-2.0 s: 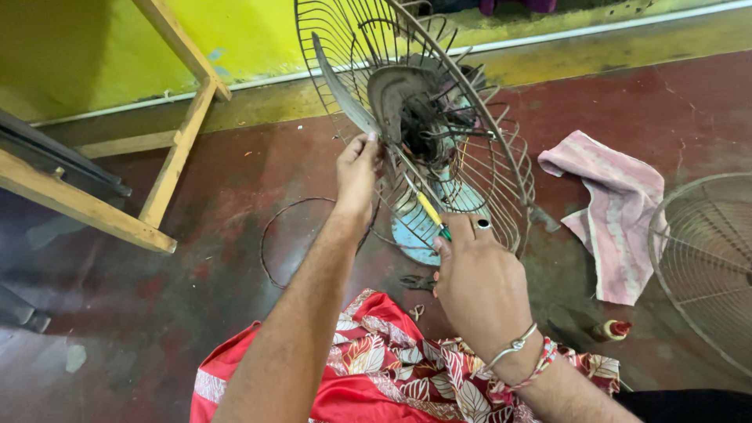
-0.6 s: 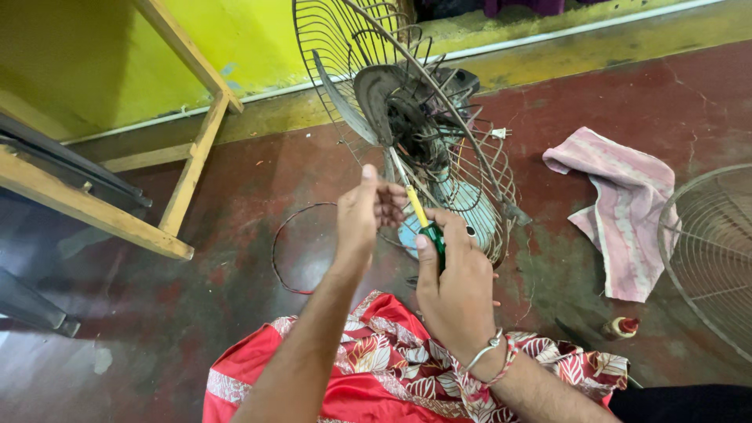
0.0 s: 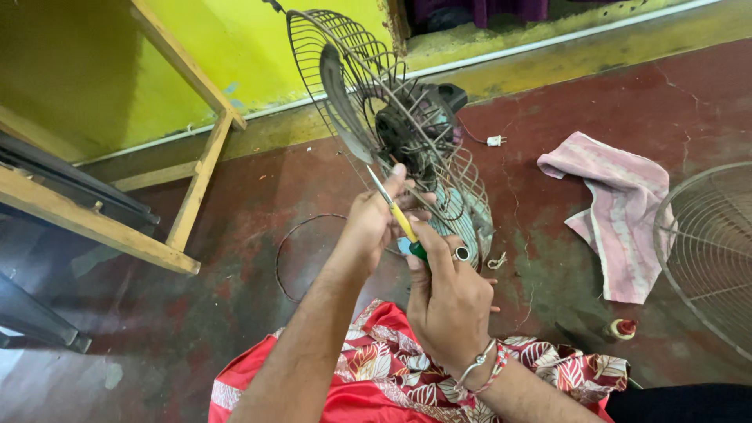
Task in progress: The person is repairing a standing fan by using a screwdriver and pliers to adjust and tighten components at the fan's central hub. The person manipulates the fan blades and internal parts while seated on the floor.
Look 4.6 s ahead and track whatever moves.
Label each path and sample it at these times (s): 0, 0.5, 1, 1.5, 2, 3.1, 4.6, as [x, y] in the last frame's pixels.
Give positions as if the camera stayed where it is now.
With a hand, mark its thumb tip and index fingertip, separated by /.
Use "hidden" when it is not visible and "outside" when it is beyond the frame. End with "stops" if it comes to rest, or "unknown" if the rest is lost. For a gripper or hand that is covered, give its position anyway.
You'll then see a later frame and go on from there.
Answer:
yellow and green screwdriver: [402, 222] [408, 230] [413, 204] [403, 195] [411, 191] [415, 193] [411, 189]
left hand: [397, 170]/[412, 188] [383, 175]/[368, 161] [369, 162]/[359, 131] [369, 160]/[352, 128] [387, 161]/[360, 119] [390, 135]/[367, 116] [385, 142]/[350, 139]
right hand: [414, 250]/[416, 216] [415, 260]/[421, 233] [424, 242]/[435, 212] [416, 231]/[420, 214] [427, 215]/[429, 206] [432, 216]/[431, 199] [422, 214]/[429, 201]

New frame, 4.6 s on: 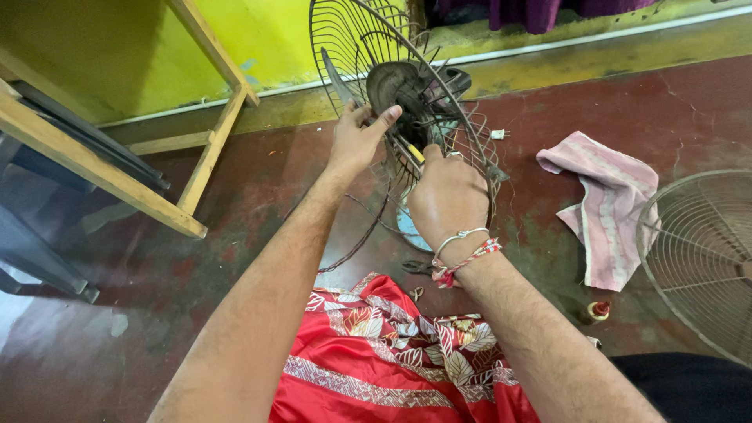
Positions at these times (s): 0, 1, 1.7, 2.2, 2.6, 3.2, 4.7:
left hand: [397, 111]/[364, 109] [397, 111]/[371, 118] [396, 109]/[382, 116] [387, 120]/[355, 115] [399, 140]/[398, 138] [405, 151]/[393, 122] [400, 153]/[384, 124]
right hand: [426, 178]/[433, 166] [425, 163]/[431, 166] [426, 166]/[432, 165] [424, 159]/[433, 162] [422, 161]/[430, 162] [427, 157]/[433, 162] [423, 169]/[431, 159]

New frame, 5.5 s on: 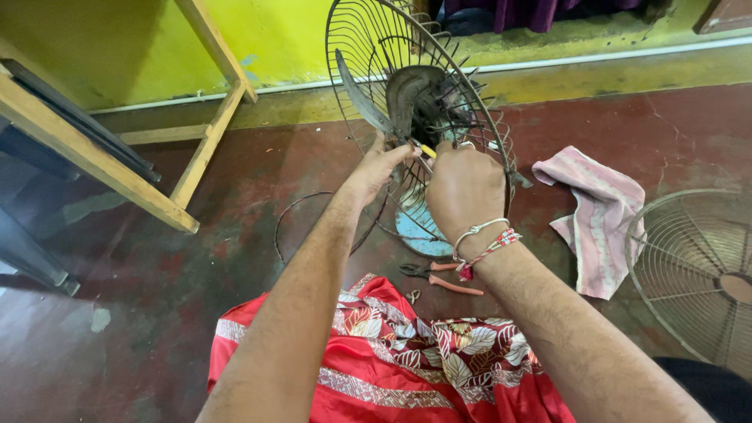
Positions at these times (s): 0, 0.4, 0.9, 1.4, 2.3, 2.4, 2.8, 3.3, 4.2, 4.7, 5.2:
yellow and green screwdriver: [429, 152] [431, 152] [437, 165] [435, 155] [430, 151] [433, 149] stops
right hand: [438, 162]/[448, 163] [438, 163]/[448, 164] [444, 171]/[452, 171] [438, 170]/[454, 169] [433, 163]/[451, 160] [434, 159]/[452, 161] [438, 158]/[446, 153] [432, 148]/[453, 158] [435, 159]/[457, 162] stops

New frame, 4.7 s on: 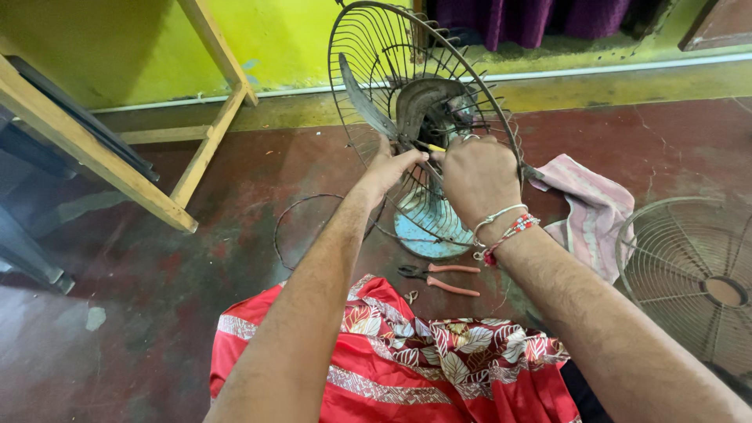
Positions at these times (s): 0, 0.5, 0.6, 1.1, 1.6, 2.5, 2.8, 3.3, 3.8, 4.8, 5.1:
yellow and green screwdriver: [437, 149] [437, 147] [438, 148] [438, 147] [440, 144] [447, 154] [451, 165] [420, 165] [384, 135] [380, 167] [387, 221]
standing fan with metal blades and blue base: [430, 129] [429, 128] [430, 129] [429, 128] [431, 127] [431, 129] [432, 130] [433, 134] [433, 133] [452, 190] [452, 190]
left hand: [424, 156]/[385, 131] [425, 154]/[382, 134] [424, 154]/[383, 135] [424, 155]/[386, 134] [424, 155]/[401, 132] [425, 154]/[397, 132] [425, 153]/[395, 130] [408, 141]/[421, 161] [399, 127]/[397, 115] [393, 154]/[396, 161] [396, 221]/[399, 215]
right hand: [433, 159]/[464, 156] [438, 159]/[462, 161] [442, 159]/[458, 152] [444, 158]/[459, 149] [449, 159]/[458, 143] [446, 165]/[471, 160] [454, 178]/[479, 182] [421, 177]/[432, 170] [419, 142]/[427, 140] [418, 176]/[421, 167] [444, 261]/[449, 257]

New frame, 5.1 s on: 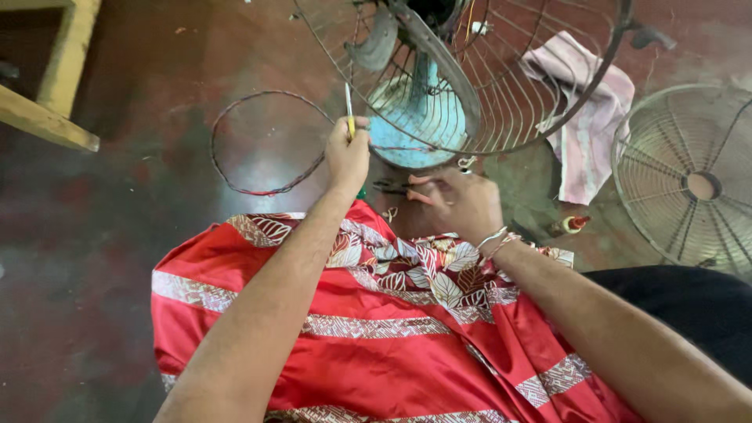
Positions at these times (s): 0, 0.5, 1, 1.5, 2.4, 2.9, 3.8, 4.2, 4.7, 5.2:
yellow and green screwdriver: [351, 132] [380, 174] [396, 188] [399, 167] [471, 74] [447, 50] [423, 29] [424, 26] [407, 18] [443, 30]
standing fan with metal blades and blue base: [435, 35] [435, 35] [435, 35] [435, 35] outside [402, 3] outside outside outside outside
left hand: [363, 131]/[366, 124] [386, 168]/[392, 169] [403, 181]/[409, 183] [407, 162]/[406, 165] [396, 7]/[376, 16] [397, 17]/[380, 17] [388, 24]/[372, 11] [380, 23]/[368, 14] [375, 24]/[369, 23] [376, 33]/[373, 32]
right hand: [428, 184]/[433, 178] [486, 179]/[492, 176] [483, 185]/[484, 177] [416, 199]/[416, 172] [466, 118]/[481, 87] [465, 76]/[461, 55] [422, 67]/[431, 67] [422, 54]/[435, 57] [403, 60]/[410, 57] [455, 51]/[453, 57]

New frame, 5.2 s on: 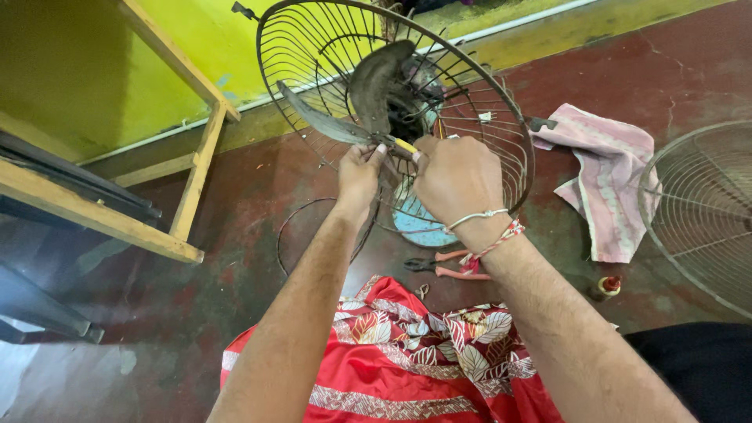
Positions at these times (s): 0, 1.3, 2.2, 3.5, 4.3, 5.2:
yellow and green screwdriver: [407, 147] [423, 142] [431, 142] [427, 148] [452, 235] [504, 256]
standing fan with metal blades and blue base: [399, 120] [404, 120] [408, 124] [408, 125] [427, 191] [427, 191]
left hand: [382, 148]/[381, 147] [378, 149]/[377, 145] [362, 140]/[375, 139] [359, 143]/[371, 139] [431, 215]/[432, 209] [436, 278]/[437, 268]
right hand: [417, 158]/[421, 161] [433, 157]/[434, 146] [443, 155]/[441, 145] [443, 158]/[440, 150] [464, 251]/[467, 241] [508, 260]/[517, 252]

